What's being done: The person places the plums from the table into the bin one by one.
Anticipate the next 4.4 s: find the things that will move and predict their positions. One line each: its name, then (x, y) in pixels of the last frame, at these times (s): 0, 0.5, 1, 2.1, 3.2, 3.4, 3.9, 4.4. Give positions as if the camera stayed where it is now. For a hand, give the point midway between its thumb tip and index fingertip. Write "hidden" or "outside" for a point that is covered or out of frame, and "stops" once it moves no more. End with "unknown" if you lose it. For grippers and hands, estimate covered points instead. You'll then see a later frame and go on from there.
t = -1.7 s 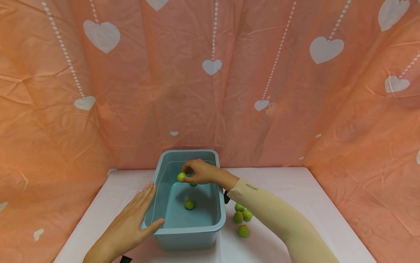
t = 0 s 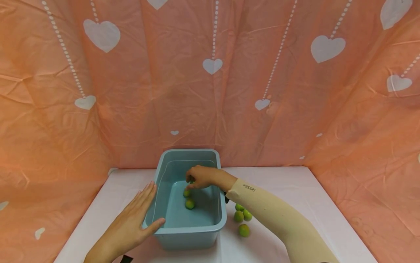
green plum: (187, 193) (174, 187) stops
right hand: (184, 186) (180, 179) (186, 172) (210, 162) (231, 177) (233, 180) (238, 187) (239, 191)

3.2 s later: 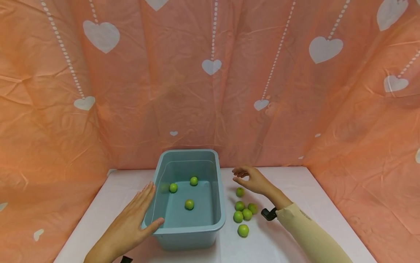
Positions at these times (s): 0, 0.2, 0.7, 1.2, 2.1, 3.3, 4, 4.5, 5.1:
green plum: (240, 192) (240, 192) (240, 192) (240, 192) (240, 192) (240, 189) (238, 182) (235, 180) (232, 174)
right hand: (230, 177) (233, 180) (238, 187) (238, 192) (239, 193) (238, 190) (236, 184) (233, 182) (230, 176)

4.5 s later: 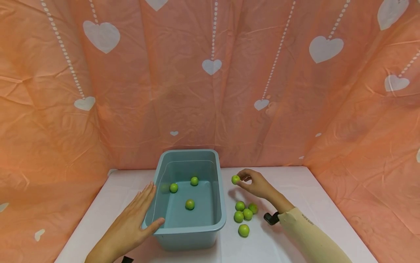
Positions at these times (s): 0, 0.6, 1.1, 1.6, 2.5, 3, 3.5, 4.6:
green plum: (236, 180) (233, 174) (229, 167) (225, 165) (213, 163) (205, 166) (196, 169) (190, 179)
right hand: (234, 181) (231, 176) (227, 170) (224, 167) (212, 165) (204, 168) (195, 170) (187, 180)

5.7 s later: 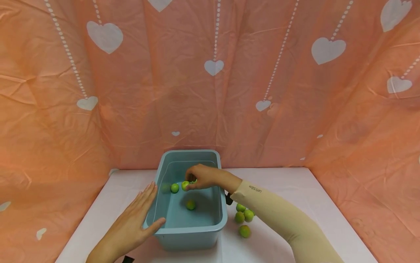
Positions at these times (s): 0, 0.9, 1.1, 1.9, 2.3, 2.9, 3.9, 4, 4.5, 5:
green plum: (186, 186) (187, 188) (187, 189) (173, 198) stops
right hand: (184, 187) (184, 189) (185, 190) (182, 181) (188, 174) (207, 168) (230, 179) (233, 180) (243, 188) (251, 198)

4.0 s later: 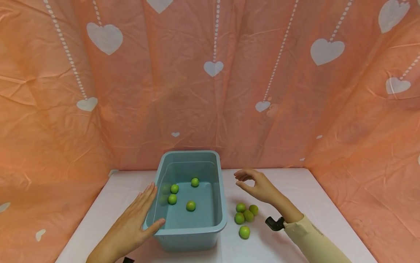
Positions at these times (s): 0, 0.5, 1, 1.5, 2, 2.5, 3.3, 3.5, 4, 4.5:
green plum: (253, 210) (253, 210) (253, 210) (253, 210) (254, 210) (253, 210) (251, 210) (251, 210) (250, 208) (249, 201)
right hand: (233, 181) (242, 189) (251, 198) (254, 206) (253, 209) (252, 211) (250, 211) (249, 211) (249, 209) (247, 203)

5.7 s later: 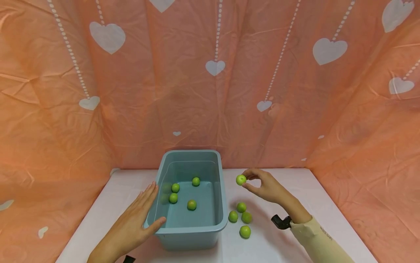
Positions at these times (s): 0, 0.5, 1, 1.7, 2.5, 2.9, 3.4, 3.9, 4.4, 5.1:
green plum: (241, 180) (233, 172) (221, 171) (207, 173) (195, 178) (191, 181) (189, 183) (188, 187) (189, 192) (185, 200)
right hand: (240, 183) (231, 176) (220, 174) (205, 176) (193, 180) (189, 182) (188, 185) (186, 188) (187, 193) (187, 193)

